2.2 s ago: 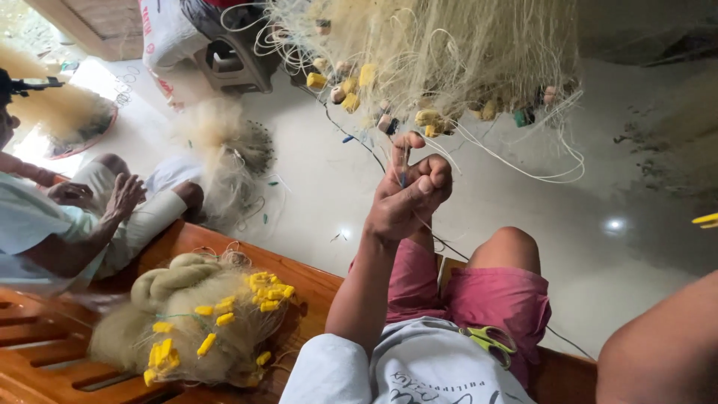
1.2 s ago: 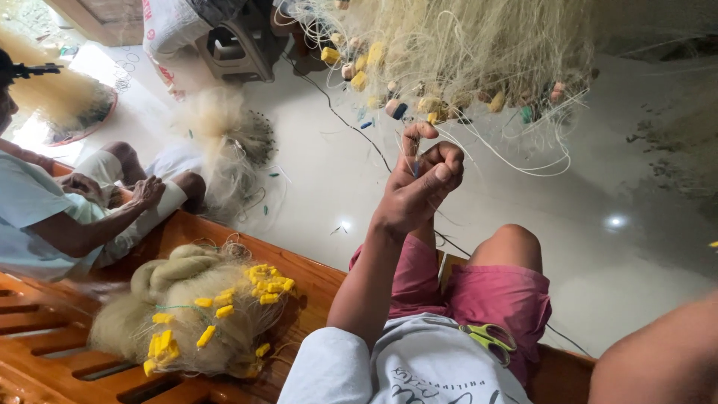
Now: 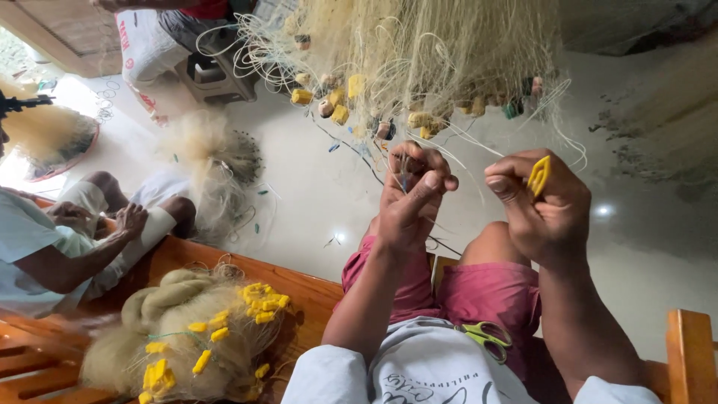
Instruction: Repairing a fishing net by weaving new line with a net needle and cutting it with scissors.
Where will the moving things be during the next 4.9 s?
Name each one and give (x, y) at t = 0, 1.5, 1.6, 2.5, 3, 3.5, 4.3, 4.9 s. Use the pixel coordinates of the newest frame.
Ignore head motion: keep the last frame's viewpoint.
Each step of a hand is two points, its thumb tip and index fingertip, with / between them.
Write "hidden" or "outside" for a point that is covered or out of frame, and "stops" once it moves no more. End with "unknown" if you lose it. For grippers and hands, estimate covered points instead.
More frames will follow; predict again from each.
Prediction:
yellow plastic net needle: (538, 177) (535, 141) (537, 136) (515, 146) (508, 148) (508, 144) (506, 149) (474, 170)
pale fishing net with white cord and mixed floats: (417, 65) (420, 54) (413, 55) (391, 64) (399, 69) (409, 72) (414, 70) (403, 64)
left hand: (434, 179)/(418, 156) (439, 160)/(412, 158) (426, 158)/(405, 160) (457, 176)/(434, 166) (448, 172)/(427, 167) (451, 174)/(427, 167) (446, 173)/(423, 174) (450, 176)/(424, 172)
right hand: (493, 174)/(494, 173) (493, 154)/(487, 158) (494, 151)/(490, 156) (480, 162)/(479, 166) (472, 167)/(471, 169) (469, 166)/(468, 167) (504, 174)/(487, 142) (493, 178)/(489, 168)

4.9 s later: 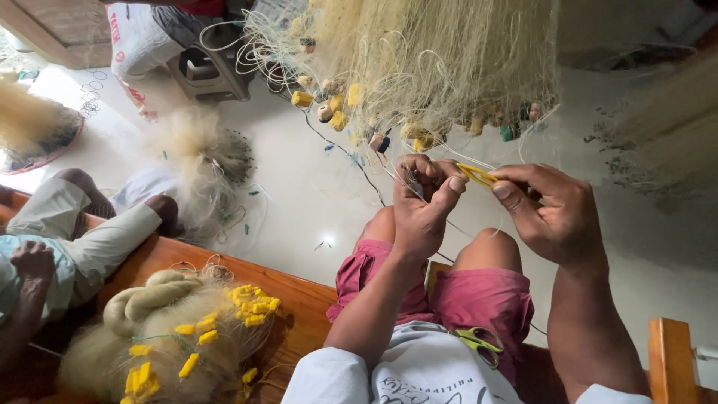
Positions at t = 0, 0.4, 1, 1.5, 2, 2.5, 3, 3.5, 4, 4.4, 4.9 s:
yellow plastic net needle: (480, 176) (471, 148) (498, 201) (511, 169) (585, 256) (565, 267) (503, 248) (508, 274) (585, 375) (534, 134) (461, 153)
pale fishing net with white cord and mixed floats: (415, 70) (419, 65) (428, 57) (429, 58) (428, 68) (427, 76) (431, 75) (437, 69) (432, 68) (420, 67) (408, 65)
left hand: (457, 181)/(431, 177) (481, 178)/(452, 176) (468, 159)/(442, 157) (477, 168)/(450, 164) (474, 170)/(450, 172) (469, 171)/(445, 170) (473, 174)/(447, 173) (456, 170)/(442, 166) (451, 167)/(448, 164) (419, 149)/(426, 156) (449, 148)/(454, 150)
right hand: (498, 185)/(494, 174) (490, 158)/(484, 131) (507, 212)/(501, 201) (527, 176)/(534, 156) (602, 238)/(585, 217) (542, 277)/(533, 267) (491, 250)/(485, 268) (498, 270)/(505, 283) (586, 393)/(553, 335) (514, 134)/(520, 119) (462, 164)/(471, 129)

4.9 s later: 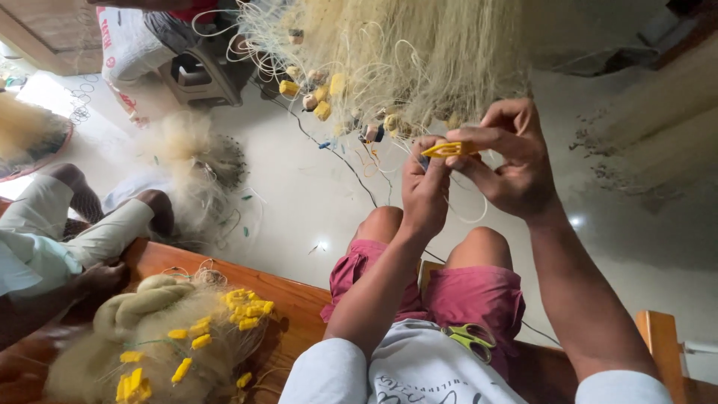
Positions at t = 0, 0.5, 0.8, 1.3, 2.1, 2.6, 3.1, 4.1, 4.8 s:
yellow plastic net needle: (451, 149) (606, 237) (549, 305) (559, 351) (524, 141) (456, 152) (593, 245) (520, 146) (604, 172)
pale fishing net with white cord and mixed floats: (398, 65) (408, 70) (419, 77) (432, 81) (415, 75) (406, 71) (416, 73) (424, 69) (427, 55)
left hand: (440, 145)/(444, 147) (437, 147)/(438, 154) (444, 152)/(435, 159) (455, 163)/(438, 165) (423, 148)/(431, 154) (447, 149)/(452, 151) (434, 153)/(427, 157) (409, 153)/(433, 144) (406, 168)/(452, 143)
right hand: (452, 160)/(460, 126) (587, 254)/(596, 232) (530, 313)/(522, 302) (505, 336)/(489, 324) (512, 140)/(520, 127) (459, 164)/(464, 130) (577, 262)/(586, 241) (498, 141)/(484, 131) (564, 159)/(582, 159)

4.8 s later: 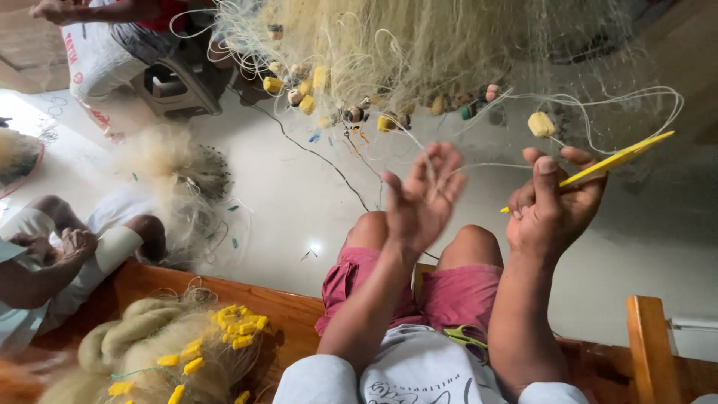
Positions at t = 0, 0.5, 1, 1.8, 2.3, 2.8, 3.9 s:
yellow plastic net needle: (588, 172) (603, 174) (585, 181) (506, 255) (501, 222) (487, 206) hidden
pale fishing net with white cord and mixed floats: (404, 61) (402, 62) (413, 74) (397, 74) (388, 77) (384, 72) (367, 81)
left hand: (391, 176)/(435, 147) (446, 144)/(474, 133) (437, 154)/(460, 150) (418, 171)/(440, 165) (394, 155)/(410, 158) (388, 146)/(406, 147) (365, 179)/(382, 165)
right hand: (548, 161)/(565, 159) (558, 165)/(578, 159) (542, 173)/(563, 164) (497, 276)/(493, 248) (493, 226)/(488, 218) (484, 213)/(476, 209) unknown

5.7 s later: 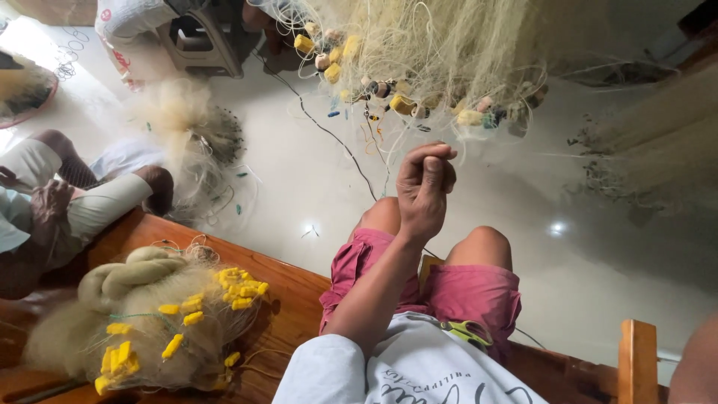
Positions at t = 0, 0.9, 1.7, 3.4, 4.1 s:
yellow plastic net needle: hidden (672, 110) (578, 242) (511, 216) (547, 117)
pale fishing net with white cord and mixed floats: (421, 58) (442, 56) (438, 64) (429, 74) (445, 85)
left hand: (431, 160)/(445, 149) (408, 138)/(418, 129) (483, 168)/(474, 154) (411, 151)/(419, 148) (425, 163)/(439, 167)
right hand: (683, 149)/(679, 118) (600, 129)/(623, 117) (522, 237)/(497, 212) (530, 242)/(533, 207) (547, 51)/(586, 68)

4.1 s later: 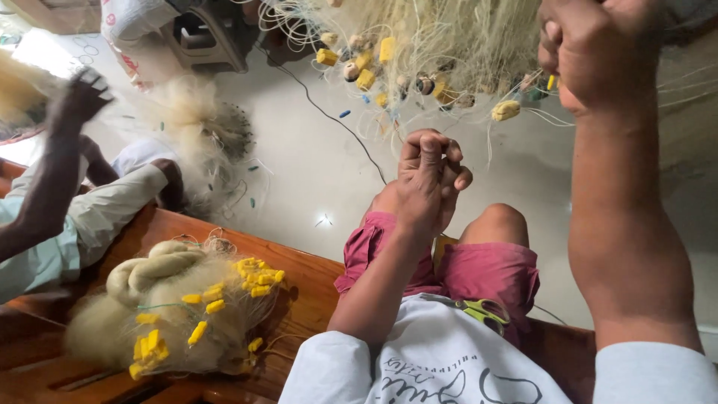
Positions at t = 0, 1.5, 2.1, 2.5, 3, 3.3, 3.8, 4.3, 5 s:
yellow plastic net needle: (552, 81) (562, 85) (571, 90) (487, 269) (500, 222) (497, 163) (506, 150) (490, 173) (550, 150)
pale fishing net with white cord and mixed floats: (443, 56) (447, 50) (460, 56) (455, 51) (451, 56) (445, 51) (449, 43) (458, 36) (460, 42)
left hand: (427, 139)/(442, 144) (455, 158)/(466, 159) (458, 164)/(467, 167) (464, 175)/(452, 166) (420, 163)/(439, 160) (429, 168)/(448, 164) (437, 143)/(468, 157) (461, 139)/(488, 147) (475, 153)/(481, 156)
right hand: (550, 9)/(592, 23) (566, 23)/(600, 43) (593, 8)/(623, 36) (465, 262)/(442, 245) (496, 235)/(485, 208) (522, 169)/(521, 153) (527, 150)/(530, 143) (490, 182)/(487, 171) (565, 167)/(565, 155)

